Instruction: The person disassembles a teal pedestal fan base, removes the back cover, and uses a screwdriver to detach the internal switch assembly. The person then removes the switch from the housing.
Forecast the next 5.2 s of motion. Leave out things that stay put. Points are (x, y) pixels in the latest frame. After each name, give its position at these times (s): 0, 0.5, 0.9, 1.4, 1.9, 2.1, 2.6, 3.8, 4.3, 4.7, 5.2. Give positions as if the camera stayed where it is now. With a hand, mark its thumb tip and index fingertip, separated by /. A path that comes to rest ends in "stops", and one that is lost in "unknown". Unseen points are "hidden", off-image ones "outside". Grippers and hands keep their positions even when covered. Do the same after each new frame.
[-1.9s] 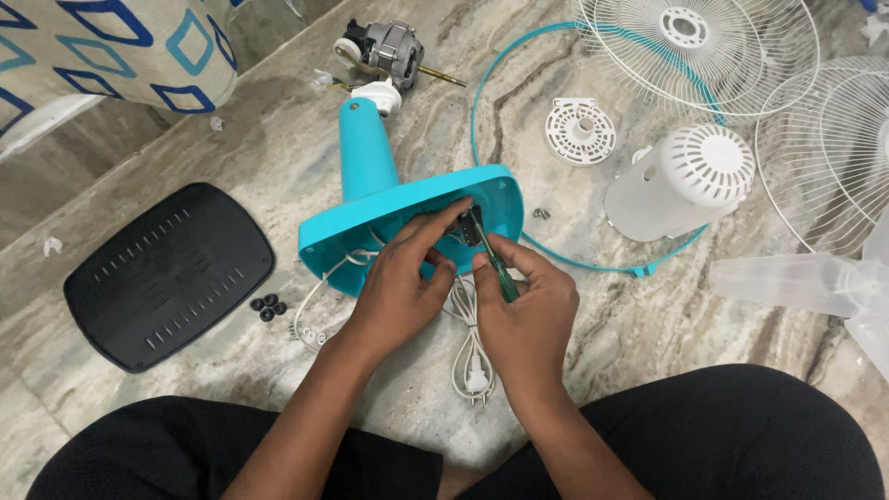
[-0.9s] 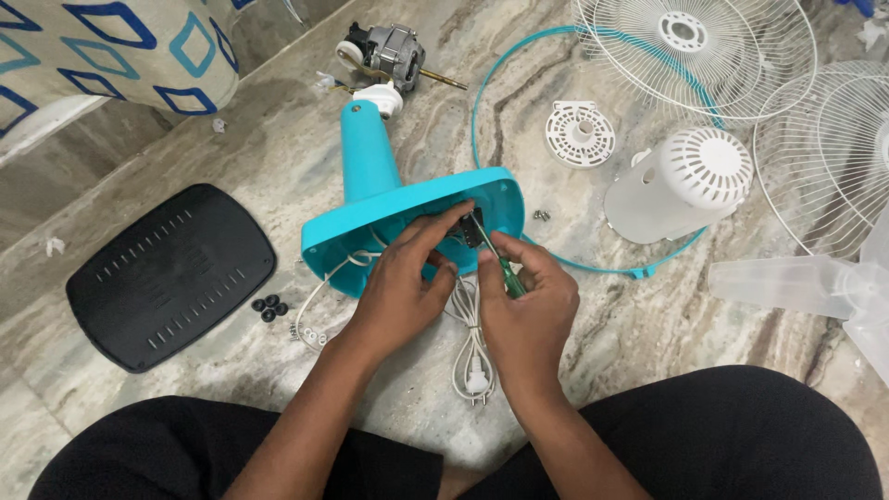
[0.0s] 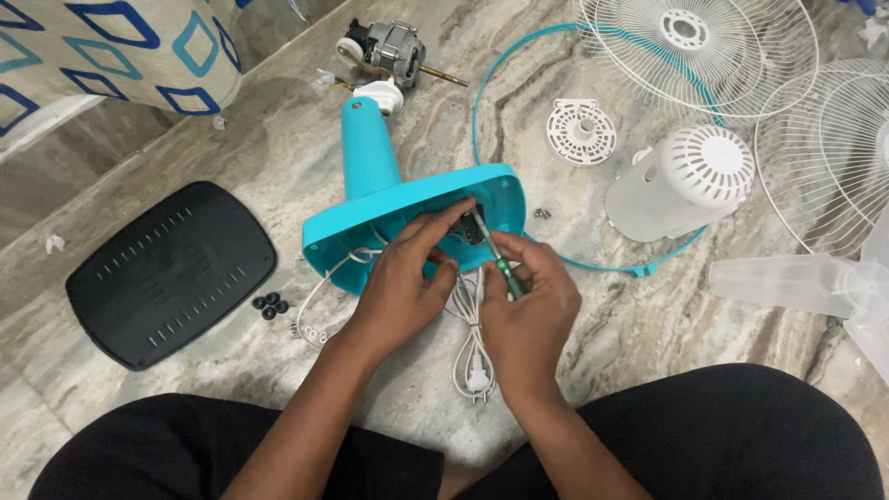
right hand: (489, 265)/(495, 236) (498, 248)/(503, 236) (496, 248)/(497, 238) (498, 249)/(495, 240) (491, 249)/(497, 238) (491, 251)/(496, 239) (488, 250)/(497, 229) (480, 256)/(486, 246) (498, 252)/(492, 233) stops

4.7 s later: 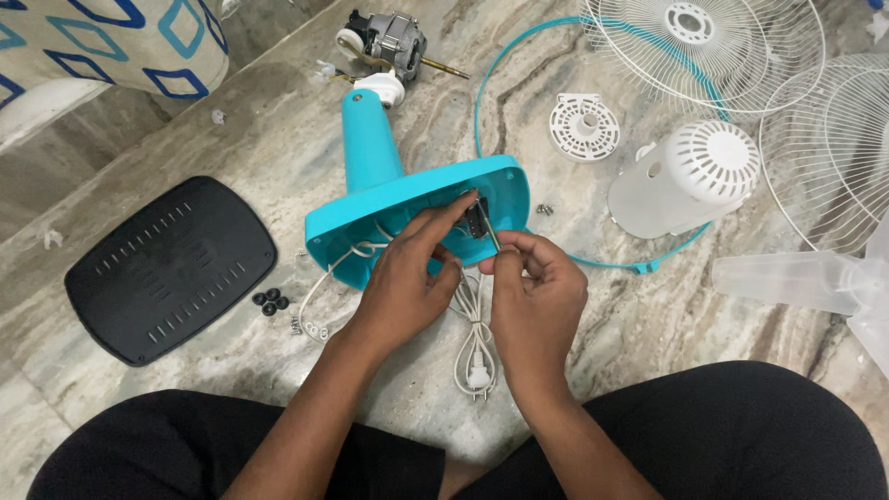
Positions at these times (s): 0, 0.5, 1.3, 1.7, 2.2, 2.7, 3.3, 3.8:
right hand: (505, 248)/(495, 235) (505, 247)/(491, 236) (488, 260)/(491, 234) (496, 240)/(509, 224) (497, 251)/(504, 224) (491, 245)/(491, 238) stops

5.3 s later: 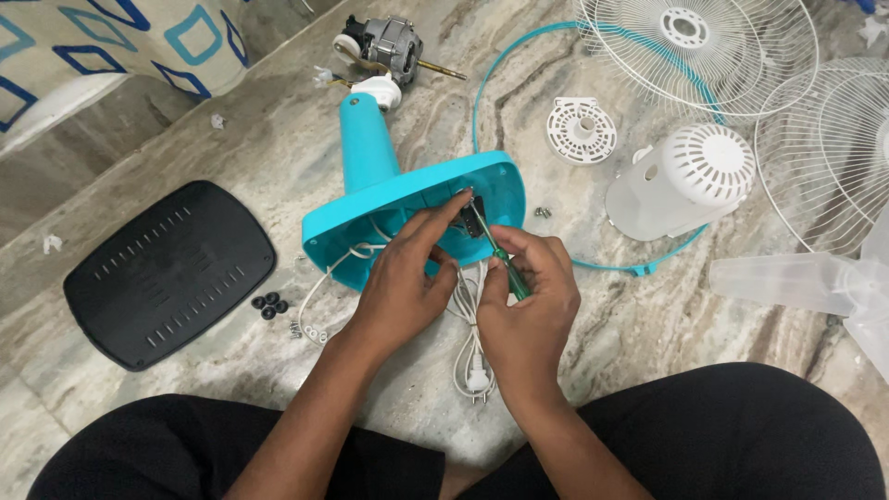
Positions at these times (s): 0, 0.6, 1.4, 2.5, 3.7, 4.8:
right hand: (495, 264)/(494, 232) (507, 249)/(509, 228) (491, 244)/(494, 241) (513, 245)/(516, 226) (494, 254)/(506, 237) (494, 256)/(500, 242)

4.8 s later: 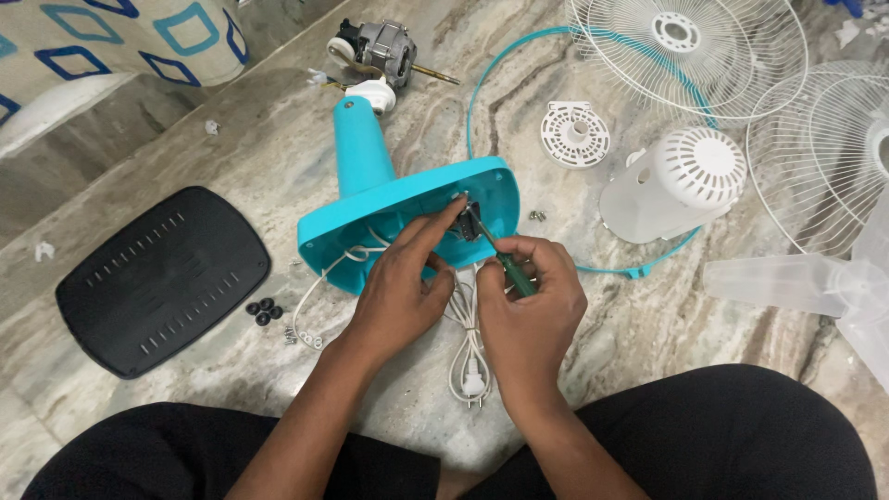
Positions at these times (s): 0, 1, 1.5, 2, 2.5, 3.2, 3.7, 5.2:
green-handled screwdriver: (503, 257) (567, 224) (527, 243) (511, 247) stops
left hand: (446, 279)/(460, 196) (424, 255)/(435, 237) (414, 293)/(411, 276) (409, 286)/(408, 293) (433, 287)/(421, 298) (273, 245)/(276, 237) (283, 259)/(282, 252) (284, 249)/(286, 243)
right hand: (493, 258)/(499, 244) (535, 238)/(539, 225) (491, 247)/(489, 243) (480, 258)/(477, 249) (477, 260)/(474, 252) (475, 266)/(472, 256) stops

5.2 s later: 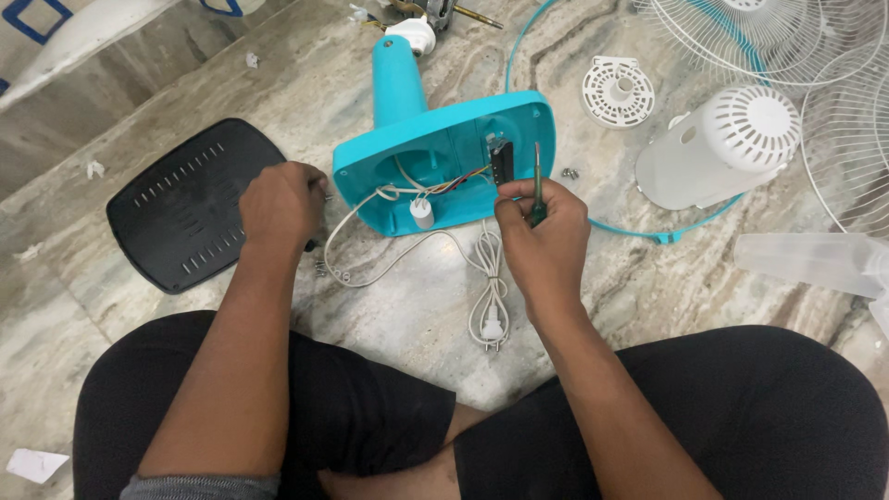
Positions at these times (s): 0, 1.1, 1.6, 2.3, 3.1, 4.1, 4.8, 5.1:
green-handled screwdriver: (538, 190) (544, 180) (460, 151) (489, 162) (507, 145) (560, 140) (556, 155) (570, 187)
left hand: (320, 184)/(321, 180) (308, 141)/(306, 136) (316, 141)/(321, 134) (317, 141)/(320, 136) (318, 141)/(320, 136) (320, 141)/(321, 135) (322, 142)/(326, 134) (330, 145)/(336, 138)
right hand: (503, 204)/(499, 196) (509, 175)/(510, 169) (419, 153)/(419, 149) (437, 172)/(438, 163) (450, 167)/(450, 154) (497, 162)/(497, 149) (509, 171)/(508, 161) (541, 202)/(556, 187)

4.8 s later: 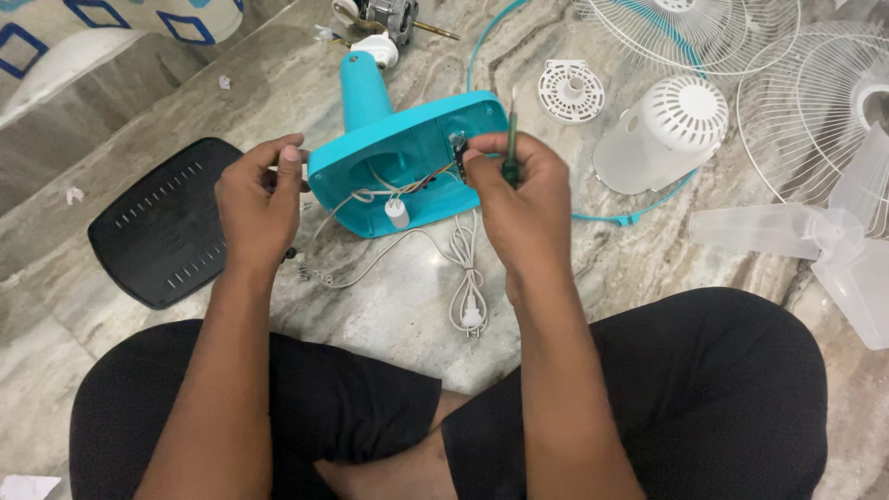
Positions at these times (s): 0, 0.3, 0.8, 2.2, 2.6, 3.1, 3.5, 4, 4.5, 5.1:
green-handled screwdriver: (511, 142) (534, 177) (517, 184) (514, 184) (513, 188) (510, 188) (510, 188) (527, 149) (532, 149) (550, 127)
teal fan base: (401, 153) (401, 153) (404, 154) (415, 154) (415, 155) (415, 157) (413, 157) (412, 153) (415, 128) (408, 131)
left hand: (295, 146)/(299, 139) (303, 148)/(309, 143) (323, 159)/(315, 145) (324, 156)/(313, 142) (326, 158)/(316, 142) (326, 156)/(317, 142) (328, 157)/(318, 140) (329, 158)/(318, 140) (331, 165)/(311, 131) (345, 163)/(328, 127)
right hand: (469, 159)/(469, 151) (509, 193)/(522, 178) (488, 200)/(500, 170) (485, 203)/(497, 175) (483, 205)/(502, 173) (480, 208)/(500, 175) (481, 210)/(501, 178) (519, 190)/(528, 154) (520, 175)/(520, 152) (514, 131)/(526, 138)

